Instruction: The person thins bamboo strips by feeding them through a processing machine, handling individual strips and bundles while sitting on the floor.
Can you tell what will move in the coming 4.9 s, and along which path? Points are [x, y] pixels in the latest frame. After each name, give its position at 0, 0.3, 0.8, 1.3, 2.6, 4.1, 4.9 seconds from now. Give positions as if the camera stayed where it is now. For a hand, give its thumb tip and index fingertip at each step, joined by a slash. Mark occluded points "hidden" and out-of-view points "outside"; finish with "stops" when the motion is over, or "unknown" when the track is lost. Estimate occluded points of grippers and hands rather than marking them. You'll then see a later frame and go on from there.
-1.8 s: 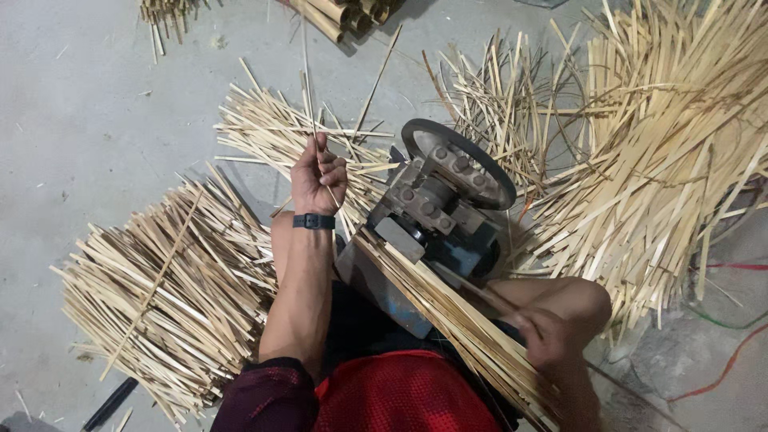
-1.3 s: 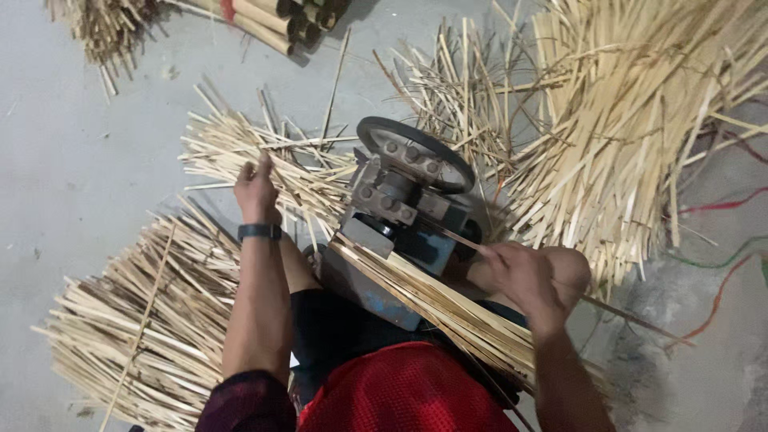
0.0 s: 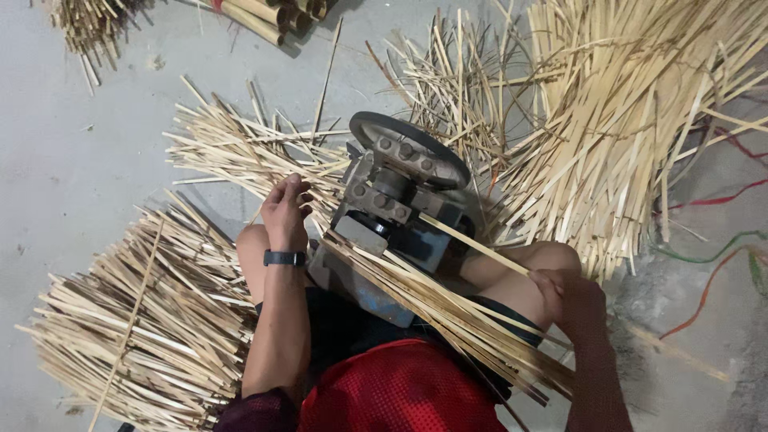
bamboo strip: [574, 296] [473, 248] [237, 99] [527, 267] [184, 87] hidden hidden
bamboo strip: hidden hidden hidden hidden hidden [522, 276] [229, 101]
left hand: [295, 178]/[299, 180] [317, 169]/[323, 166] [290, 125]/[282, 112] [453, 236]/[469, 218] [224, 130]/[248, 125] [269, 166]/[285, 168] [308, 146]/[315, 142]
right hand: [535, 276]/[535, 276] [482, 254]/[479, 251] [477, 258]/[483, 246] [498, 250]/[500, 242] [491, 288]/[488, 282] [528, 287]/[526, 272] [481, 276]/[481, 266]

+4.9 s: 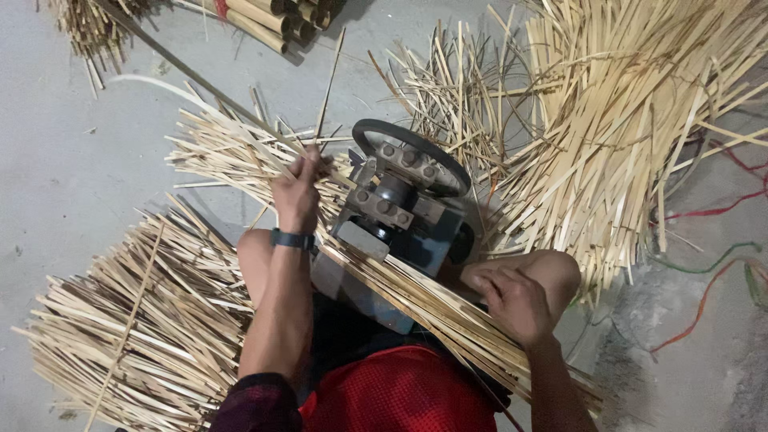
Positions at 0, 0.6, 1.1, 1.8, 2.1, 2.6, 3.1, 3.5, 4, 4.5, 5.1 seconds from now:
bamboo strip: [234, 106] [522, 258] [538, 288] [443, 236] hidden hidden hidden hidden hidden hidden hidden
thin pale curved bamboo strip: hidden hidden [195, 117] [209, 162] [214, 165] [226, 159] [251, 115] [218, 113] hidden hidden hidden
bamboo strip: hidden hidden hidden hidden [495, 310] [542, 286] [350, 188] [236, 127] hidden hidden hidden
bamboo strip: hidden hidden hidden hidden hidden hidden hidden [527, 299] [497, 263] [322, 176] [254, 124]
left hand: [311, 151]/[318, 148] [435, 237]/[448, 225] [297, 174]/[300, 179] [294, 195]/[298, 201] [295, 196]/[300, 201] [303, 190]/[308, 195] [324, 157]/[332, 157] [277, 142]/[292, 141] [304, 164]/[311, 172] [317, 165]/[319, 174] [259, 162]/[273, 162]
right hand: [481, 282]/[481, 272] [497, 253]/[502, 250] [473, 256]/[474, 249] [477, 262]/[474, 252] [464, 296]/[462, 292] [497, 262]/[496, 256] [478, 266]/[480, 260] [501, 291]/[499, 286] [482, 264]/[488, 251] [460, 311]/[464, 305] [536, 289]/[538, 284]

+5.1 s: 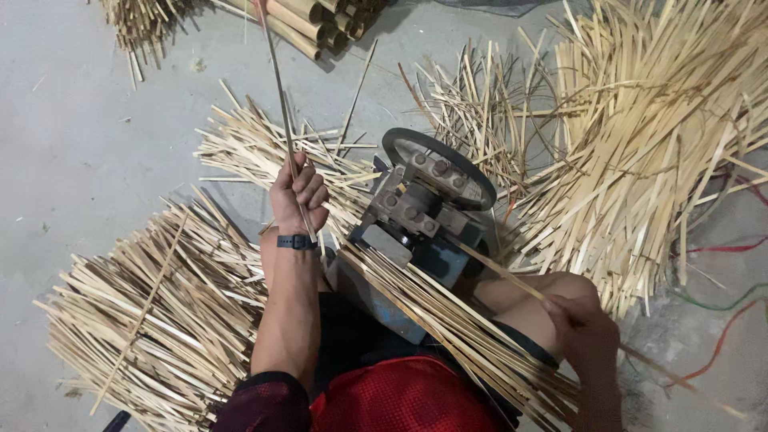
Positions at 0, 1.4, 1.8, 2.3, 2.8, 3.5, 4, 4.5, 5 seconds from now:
bamboo strip: [286, 120] [275, 130] [280, 129] [300, 121] [284, 130] [312, 122] [280, 128] stops
bamboo strip: hidden [524, 319] [562, 304] [439, 231] hidden hidden hidden hidden hidden
bamboo strip: hidden hidden hidden hidden [553, 302] [363, 184] hidden hidden hidden
bamboo strip: hidden hidden hidden hidden hidden hidden [549, 307] [530, 333] [556, 305]
left hand: [287, 157]/[301, 158] [308, 172]/[318, 169] [317, 172]/[328, 175] [333, 173]/[342, 183] [323, 175]/[332, 181] [340, 166]/[349, 174] [319, 175]/[326, 183] [321, 178]/[324, 185] [320, 179]/[323, 189]
right hand: [547, 306]/[549, 302] [498, 312]/[505, 311] [529, 288]/[532, 277] [495, 276]/[499, 265] [538, 301]/[538, 297] [471, 317]/[473, 310] [535, 305]/[530, 300] [515, 335]/[511, 325] [550, 308]/[548, 303]

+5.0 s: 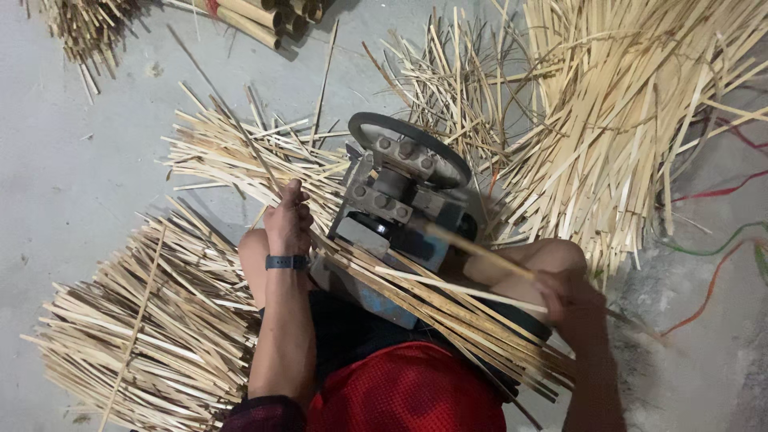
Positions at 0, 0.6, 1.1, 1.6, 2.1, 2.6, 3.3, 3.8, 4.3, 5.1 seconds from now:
bamboo strip: [246, 137] [277, 125] hidden hidden hidden hidden hidden hidden hidden hidden
bamboo strip: [546, 282] [420, 221] hidden hidden hidden hidden hidden hidden hidden hidden
bamboo strip: hidden hidden [562, 285] [561, 281] [517, 253] hidden hidden hidden hidden hidden
bunch of thin bamboo strips: hidden hidden hidden hidden [344, 205] [156, 220] [227, 164] [262, 150] [240, 167] [264, 134]
bamboo strip: hidden hidden hidden hidden hidden [473, 307] [536, 272] [359, 185] hidden hidden
bamboo strip: hidden hidden hidden hidden hidden hidden hidden hidden [579, 284] [210, 104]
left hand: [293, 181]/[298, 191] [316, 170]/[322, 179] [280, 164]/[281, 165] [255, 162]/[262, 170] [394, 241]/[419, 234] [164, 225]/[207, 214] [270, 197]/[289, 201] [302, 170]/[310, 179] [284, 183]/[296, 186] [309, 150]/[319, 153]
right hand: [540, 285]/[538, 281] [491, 280]/[495, 277] [530, 278]/[535, 268] [510, 266]/[513, 256] [543, 228]/[535, 220] [438, 292]/[440, 279] [494, 254]/[497, 254] [467, 284]/[470, 281] [544, 277]/[550, 269] [462, 307]/[461, 303]

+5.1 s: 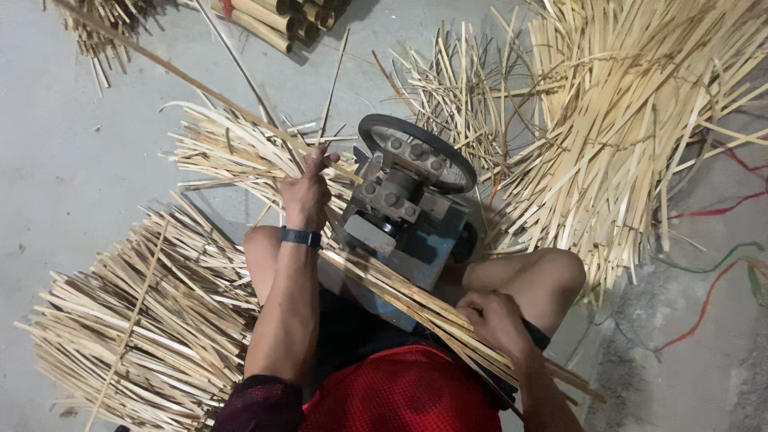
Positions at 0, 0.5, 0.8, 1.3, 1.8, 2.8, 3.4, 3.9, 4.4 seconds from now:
bunch of thin bamboo strips: [274, 130] [209, 147] [204, 158] [268, 135] [270, 127] [280, 123] [198, 137] [245, 138] [260, 116]
bamboo strip: hidden [504, 287] [558, 281] [421, 218] hidden hidden hidden hidden hidden
bamboo strip: hidden hidden hidden hidden hidden hidden [549, 296] [455, 238] [240, 104]
left hand: [317, 147]/[326, 151] [253, 158]/[272, 163] [255, 167]/[271, 189] [323, 160]/[331, 168] [308, 139]/[320, 150] [315, 143]/[328, 150] [235, 150]/[255, 153] [297, 161]/[297, 167] [300, 135]/[311, 143]
right hand: [462, 308]/[461, 304] [512, 292]/[507, 286] [561, 279]/[566, 280] [507, 267]/[513, 263] [474, 307]/[474, 304] [468, 301]/[461, 291] [522, 295]/[521, 294] [490, 259]/[493, 256] [454, 321]/[455, 315]

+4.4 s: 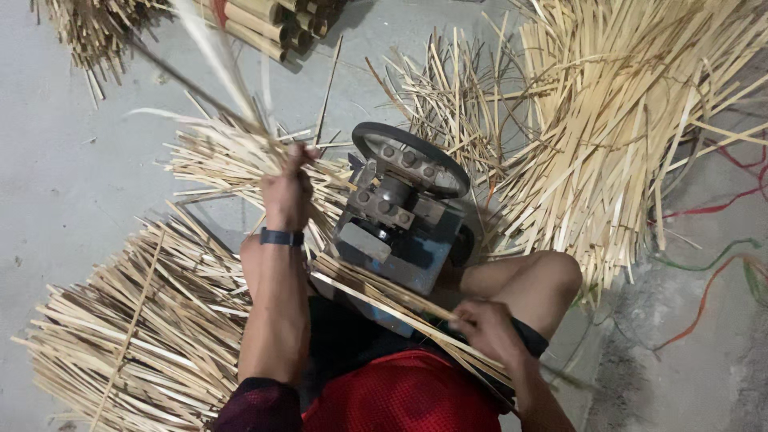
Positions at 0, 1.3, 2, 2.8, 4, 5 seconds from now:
bunch of thin bamboo strips: [254, 126] [263, 148] [277, 150] [227, 164] [265, 133] [235, 156]
left hand: [295, 144]/[306, 150] [302, 169]/[313, 176] [317, 168]/[324, 181] [263, 173]/[264, 160] [308, 152]/[322, 155] [261, 170]/[277, 178]
right hand: [453, 324]/[455, 318] [506, 269]/[510, 271] [485, 266]/[484, 262] [532, 286]/[535, 278] [453, 322]/[460, 317] [552, 288]/[562, 282]

